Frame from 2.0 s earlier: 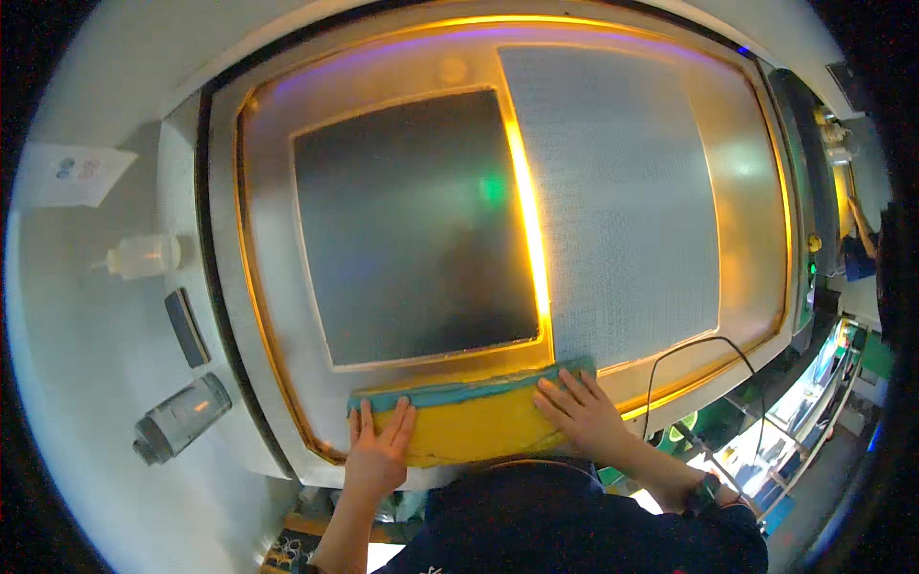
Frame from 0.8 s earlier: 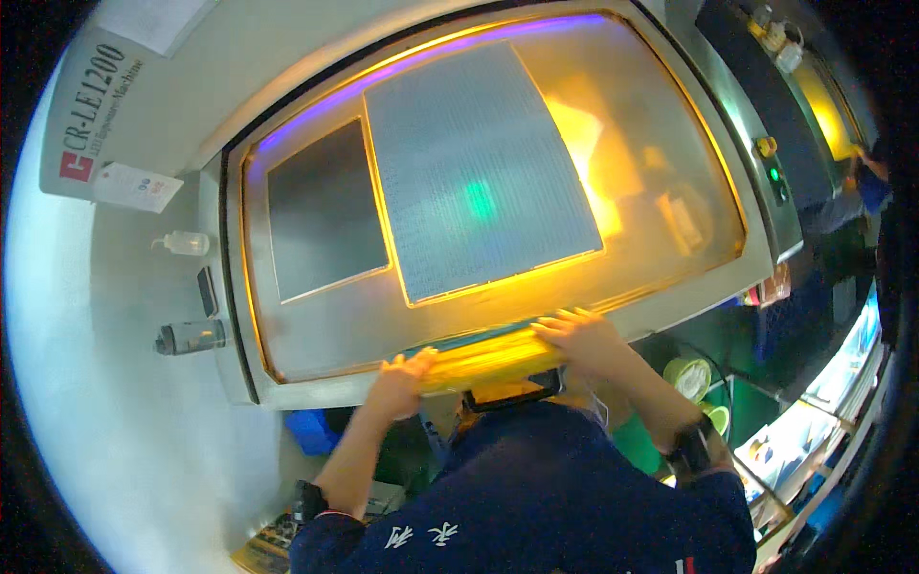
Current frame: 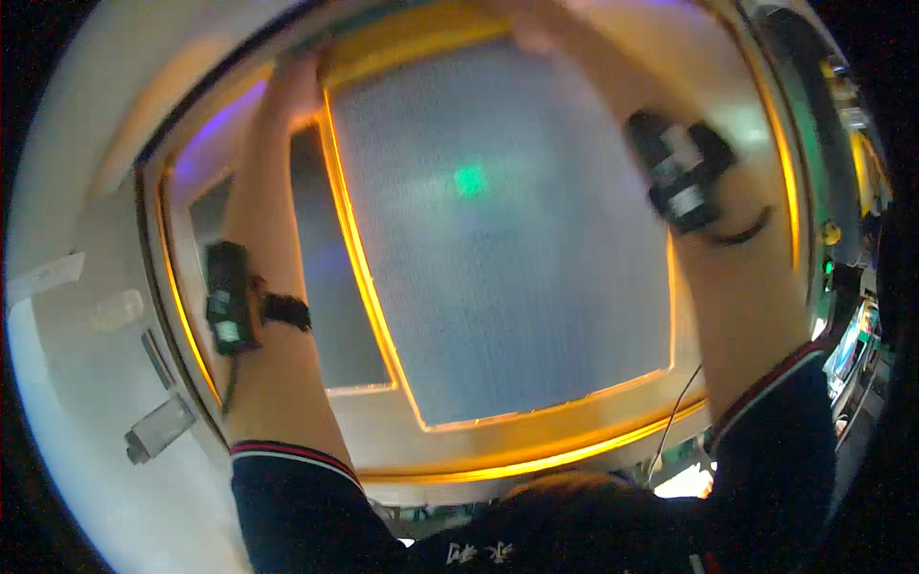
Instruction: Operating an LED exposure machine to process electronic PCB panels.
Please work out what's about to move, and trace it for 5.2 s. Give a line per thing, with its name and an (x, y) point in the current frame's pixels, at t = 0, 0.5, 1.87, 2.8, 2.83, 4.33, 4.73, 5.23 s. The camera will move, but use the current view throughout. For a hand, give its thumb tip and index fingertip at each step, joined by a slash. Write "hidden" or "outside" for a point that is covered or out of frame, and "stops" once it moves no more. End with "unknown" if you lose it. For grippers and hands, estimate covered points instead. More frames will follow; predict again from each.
yellow squeegee with blue edge: (409, 32) (620, 432) (624, 379) (483, 462) (487, 460) hidden (531, 370) (531, 370)
glass exposure frame with black handle: (481, 230) (481, 230) (481, 230) (481, 230) (481, 230) (481, 160) (454, 138) (442, 74)
left hand: (319, 85)/(339, 48) (533, 471)/(562, 426) (540, 435)/(568, 383) (506, 511)/(483, 498) (503, 504)/(482, 489) (527, 418)/(521, 397) (507, 461)/(494, 446) (494, 457)/(483, 436)
right hand: (520, 80)/(482, 56) (699, 421)/(684, 402) (702, 387)/(699, 352) (794, 241)/(807, 229) (786, 247)/(799, 231) (662, 363)/(682, 332) (656, 294)/(669, 267) (547, 268)/(546, 242)

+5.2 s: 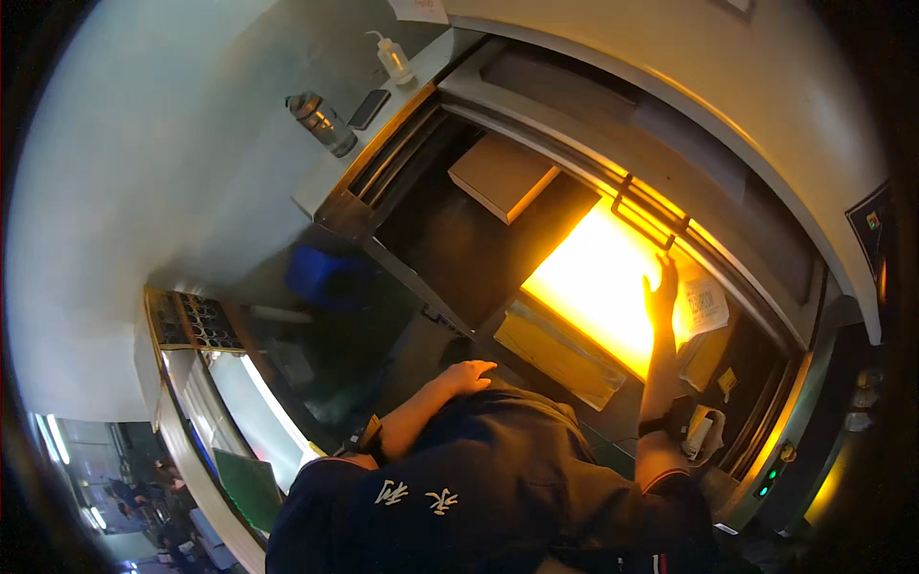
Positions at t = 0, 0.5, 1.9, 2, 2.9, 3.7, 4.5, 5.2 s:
glass exposure frame with black handle: hidden (622, 199) (602, 308) (607, 304) (605, 419) stops
large gray PCB panel: hidden (670, 210) (609, 324) (614, 317) (548, 489) outside stops
green PCB panel with dark slots: hidden (498, 214) (498, 214) (498, 214) (509, 176) (569, 330) (326, 487) (288, 469)
left hand: (489, 383)/(495, 364) (400, 331)/(411, 314) (287, 120)/(390, 71) (284, 113)/(388, 64) (455, 200)/(440, 179) (484, 302)/(502, 282) (373, 503)/(383, 517) (269, 528)/(272, 519)
right hand: (649, 275)/(664, 254) (584, 325)/(605, 314) (643, 374)/(669, 390) (642, 375)/(667, 391) (447, 510)/(451, 512) outside (288, 452)/(300, 450) (300, 445)/(315, 441)

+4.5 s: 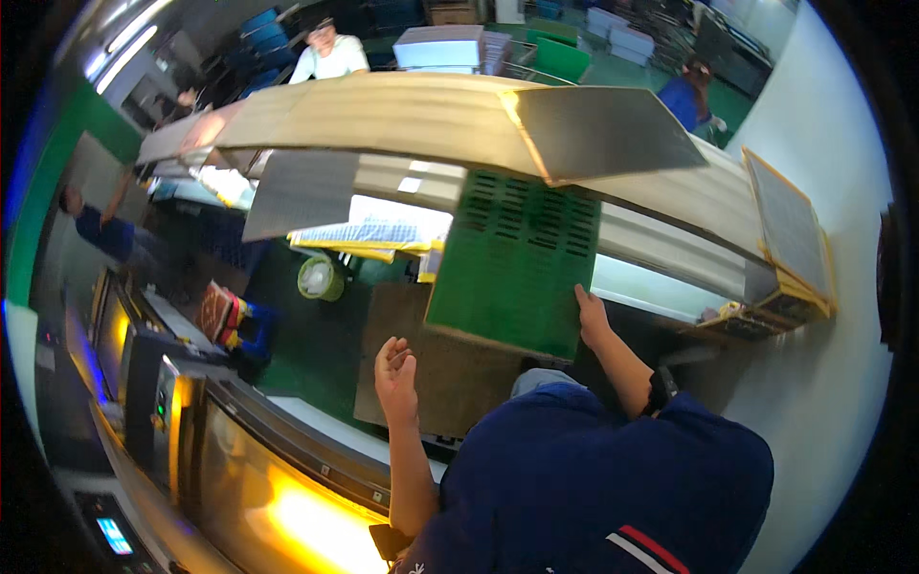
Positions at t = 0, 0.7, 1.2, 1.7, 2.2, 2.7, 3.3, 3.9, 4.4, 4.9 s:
glass exposure frame with black handle: (287, 509) (287, 509) (287, 509) (287, 509) (287, 509) outside (353, 545) stops
green PCB panel with dark slots: (517, 265) (569, 253) (565, 220) hidden hidden hidden hidden hidden hidden hidden
dark PCB panel: (603, 132) (600, 138) (333, 354) outside outside outside outside stops
left hand: (410, 359)/(397, 341) (524, 191)/(530, 203) (358, 493)/(355, 484) (406, 546)/(407, 539) (435, 560)/(428, 572) (434, 568)/outside (397, 551)/(393, 559) (448, 554)/(441, 573) (435, 549)/(435, 568) (396, 511)/(393, 525)
right hand: (574, 286)/(565, 291) (565, 305)/(554, 316) (546, 348)/(542, 345) (467, 398)/(464, 395) (308, 522)/(287, 522) outside (385, 447)/(373, 445) unknown

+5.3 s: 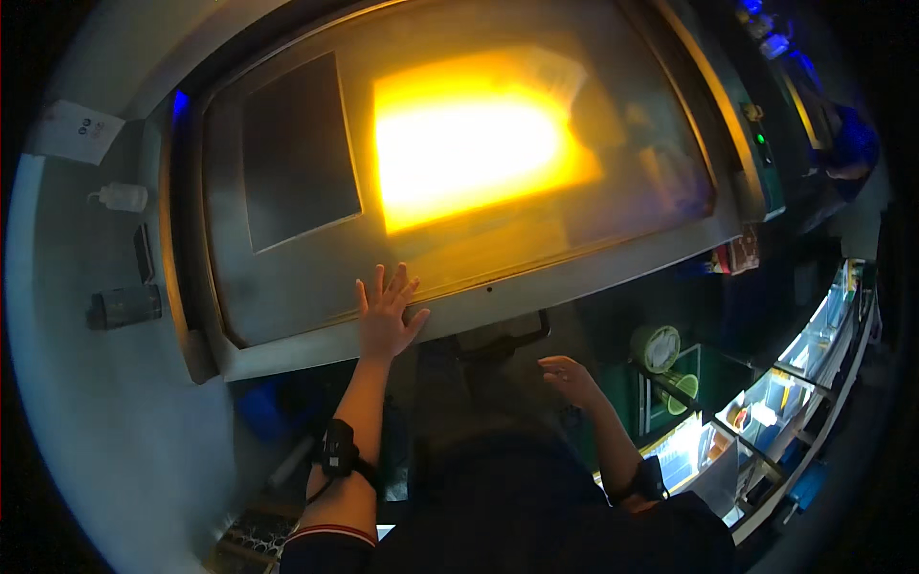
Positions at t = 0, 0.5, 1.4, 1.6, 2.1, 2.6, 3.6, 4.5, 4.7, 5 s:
yellow squeegee with blue edge: hidden hidden (482, 366) (384, 314) (310, 148) (304, 94) (355, 261) (334, 96) (369, 224) (381, 296)
left hand: (431, 309)/(418, 282) (429, 312)/(417, 286) (424, 398)/(419, 354) (334, 350)/(329, 312) (253, 173)/(270, 149) (254, 130)/(262, 100) (312, 289)/(314, 262) (281, 133)/(291, 99) (305, 250)/(307, 216) (317, 321)/(329, 291)
right hand: (548, 374)/(546, 361) (544, 299)/(542, 286) (561, 367)/(543, 347) (459, 306)/(440, 287) (376, 144)/(354, 122) (361, 97)/(335, 70) (427, 242)/(400, 223) (404, 90)/(380, 76) (435, 211)/(408, 195) (451, 283)/(435, 241)

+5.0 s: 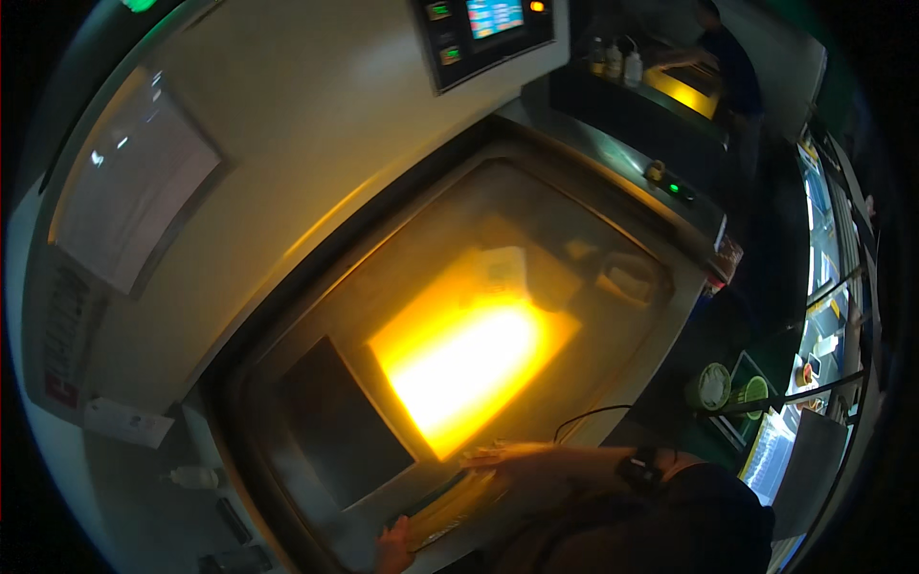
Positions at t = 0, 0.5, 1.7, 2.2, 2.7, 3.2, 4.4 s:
yellow squeegee with blue edge: (451, 507) (485, 433) (320, 368) (472, 458) (493, 477) (549, 405) hidden
left hand: (408, 540)/(407, 517) (467, 511)/(449, 477) (333, 418)/(324, 411) (420, 499)/(423, 470) (472, 515)/(451, 494) (567, 535)/(539, 535) (473, 565)/(463, 547)
right hand: (500, 477)/(472, 455) (679, 230)/(696, 200) (608, 488)/(632, 459) (533, 465)/(524, 426) (537, 442)/(513, 437) (598, 367)/(575, 368) (554, 468)/(561, 446)

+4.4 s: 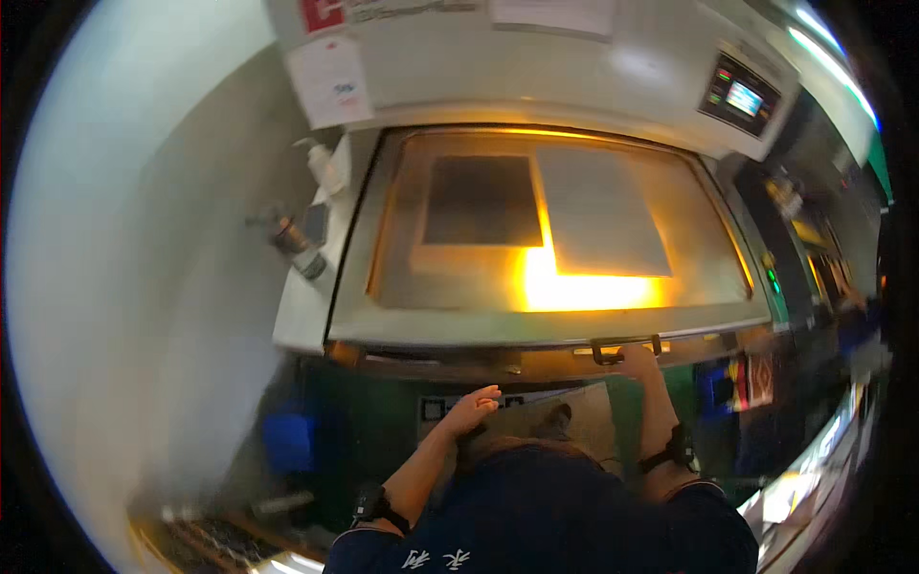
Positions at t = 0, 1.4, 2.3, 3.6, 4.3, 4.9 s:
glass exposure frame with black handle: (553, 230) (667, 269) stops
dark PCB panel: (482, 201) (482, 201) (482, 201) (640, 426) outside hidden
large gray PCB panel: (600, 212) (618, 269) (718, 475) (719, 569) stops
left hand: (492, 407)/(491, 390) (477, 233)/(457, 233) (495, 276)/(480, 243) (610, 394)/(618, 381) outside outside
right hand: (607, 369)/(619, 358) (660, 292)/(684, 283) (608, 543)/(608, 540) (591, 540)/(586, 521) outside outside/(446, 573)

